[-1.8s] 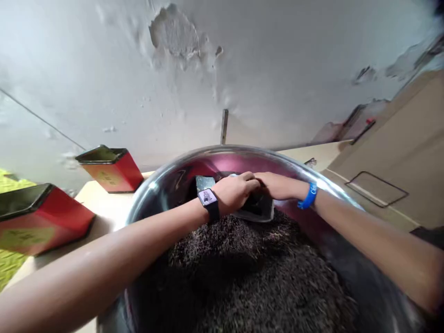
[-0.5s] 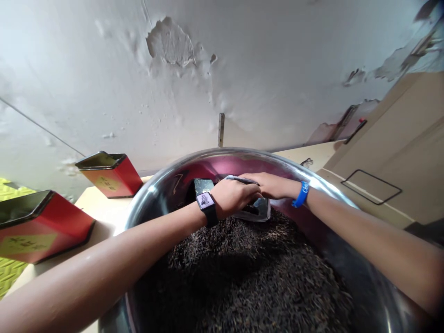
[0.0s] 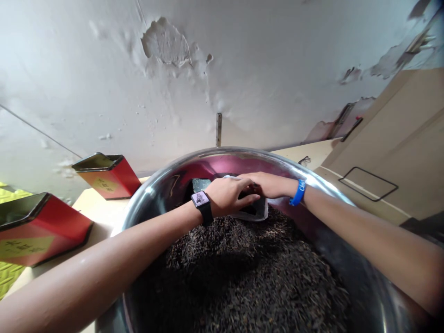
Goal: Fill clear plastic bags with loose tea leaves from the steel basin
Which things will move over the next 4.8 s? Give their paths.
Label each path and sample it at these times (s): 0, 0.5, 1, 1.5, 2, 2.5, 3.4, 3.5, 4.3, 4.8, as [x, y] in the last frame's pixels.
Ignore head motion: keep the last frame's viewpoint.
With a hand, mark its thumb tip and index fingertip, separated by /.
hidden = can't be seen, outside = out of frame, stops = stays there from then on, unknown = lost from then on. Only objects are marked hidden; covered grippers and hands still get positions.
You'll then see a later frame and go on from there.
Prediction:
red tea tin lined with a clear plastic bag: [250, 205] [250, 204] [242, 199] [242, 198] [241, 198] [241, 197] [248, 202] stops
left hand: [259, 198]/[254, 187] [244, 193]/[253, 189] [278, 284]/[279, 258] [256, 311]/[271, 260] [241, 304]/[266, 274] [239, 298]/[250, 275] [236, 192]/[247, 189] [235, 192]/[249, 189] [245, 190]/[251, 183] [247, 189]/[251, 186]

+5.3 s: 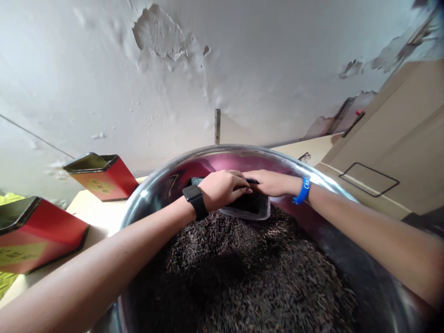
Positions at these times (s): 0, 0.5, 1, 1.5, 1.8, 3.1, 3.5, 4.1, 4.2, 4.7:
red tea tin lined with a clear plastic bag: [250, 203] [250, 202] [250, 201] [250, 201] [243, 193] [242, 202] [234, 211] [220, 229] [221, 236] [218, 230]
left hand: [250, 191]/[251, 190] [244, 186]/[256, 180] [240, 198]/[256, 198] [243, 187]/[258, 187] [232, 182]/[235, 183] [231, 182]/[234, 185] unknown
right hand: [245, 187]/[234, 186] [246, 188]/[234, 184] [247, 186]/[233, 180] [246, 182]/[232, 175] [245, 173]/[232, 163] [245, 312]/[210, 266] [244, 305]/[219, 265] outside/[255, 296] outside/[259, 299] outside/[264, 279]

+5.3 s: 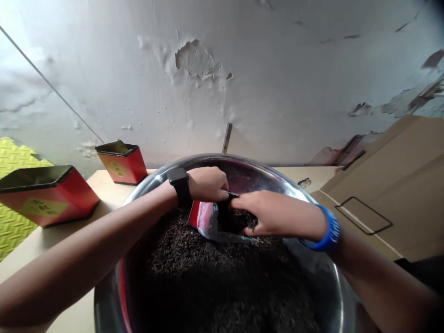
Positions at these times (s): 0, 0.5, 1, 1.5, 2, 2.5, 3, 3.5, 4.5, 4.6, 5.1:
red tea tin lined with a clear plastic bag: [221, 219] [219, 207] [226, 237] [232, 237] [226, 234] [226, 235] [216, 229] [224, 229] [224, 219] [226, 224] [226, 229]
left hand: [226, 195]/[224, 199] [212, 184]/[214, 187] [214, 212]/[230, 209] [226, 219]/[245, 220] [219, 214]/[241, 215] [222, 216]/[239, 216] [219, 205]/[237, 209] stops
right hand: [247, 232]/[237, 218] [236, 217]/[231, 212] outside outside/[221, 332] [201, 300]/[204, 298] [210, 311]/[210, 317] [223, 232]/[218, 235] [204, 330]/[191, 304] [213, 248]/[205, 251] [207, 279]/[194, 281] outside/[220, 312]

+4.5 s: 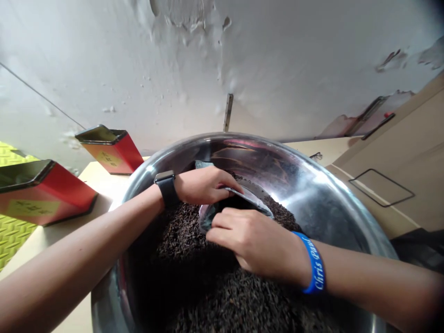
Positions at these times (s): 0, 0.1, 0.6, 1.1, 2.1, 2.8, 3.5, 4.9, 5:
red tea tin lined with a clear plastic bag: [233, 208] [236, 214] [236, 219] [230, 206] [234, 219] stops
right hand: [223, 244]/[214, 247] [220, 279]/[206, 281] outside/[238, 312] [223, 251]/[216, 247] [212, 322]/[206, 311] [229, 331]/[220, 331] [212, 314]/[202, 293] outside/[219, 295] [238, 325]/[232, 299]

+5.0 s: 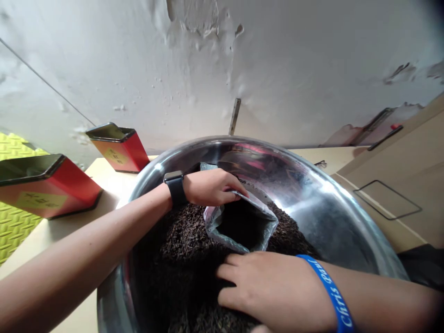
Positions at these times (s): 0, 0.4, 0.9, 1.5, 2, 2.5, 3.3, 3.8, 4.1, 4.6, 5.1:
red tea tin lined with a clear plastic bag: [241, 222] [241, 224] [231, 217] [235, 216] [235, 216] [236, 215] [240, 225] [240, 218] [228, 222] [241, 219] [244, 217]
left hand: [238, 198]/[251, 199] [237, 198]/[251, 199] [237, 196]/[252, 199] [238, 200]/[252, 201] [235, 198]/[251, 202] [237, 198]/[252, 201] [235, 196]/[250, 198] [236, 195]/[250, 197] [234, 191]/[249, 194] [237, 188]/[248, 188] [237, 187]/[248, 188]
right hand: [241, 331]/[235, 304] [256, 330]/[252, 329] [240, 234]/[233, 236] [244, 241]/[235, 242] [242, 239]/[231, 237] [241, 238]/[231, 237] [235, 332]/[229, 323] [241, 308]/[234, 302] [240, 220]/[230, 217] outside/[217, 308] outside/[240, 318]

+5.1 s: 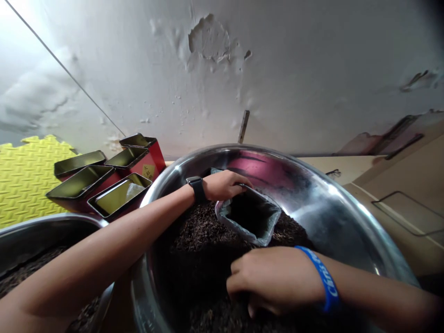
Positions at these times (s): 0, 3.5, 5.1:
red tea tin lined with a clear plastic bag: [248, 214] [356, 263] [356, 263]
smaller steel basin: [49, 264] [216, 148] hidden
left hand: [244, 189]/[254, 191] [102, 148]/[111, 137] unknown
right hand: [252, 317]/[243, 304] [347, 137]/[368, 156] unknown

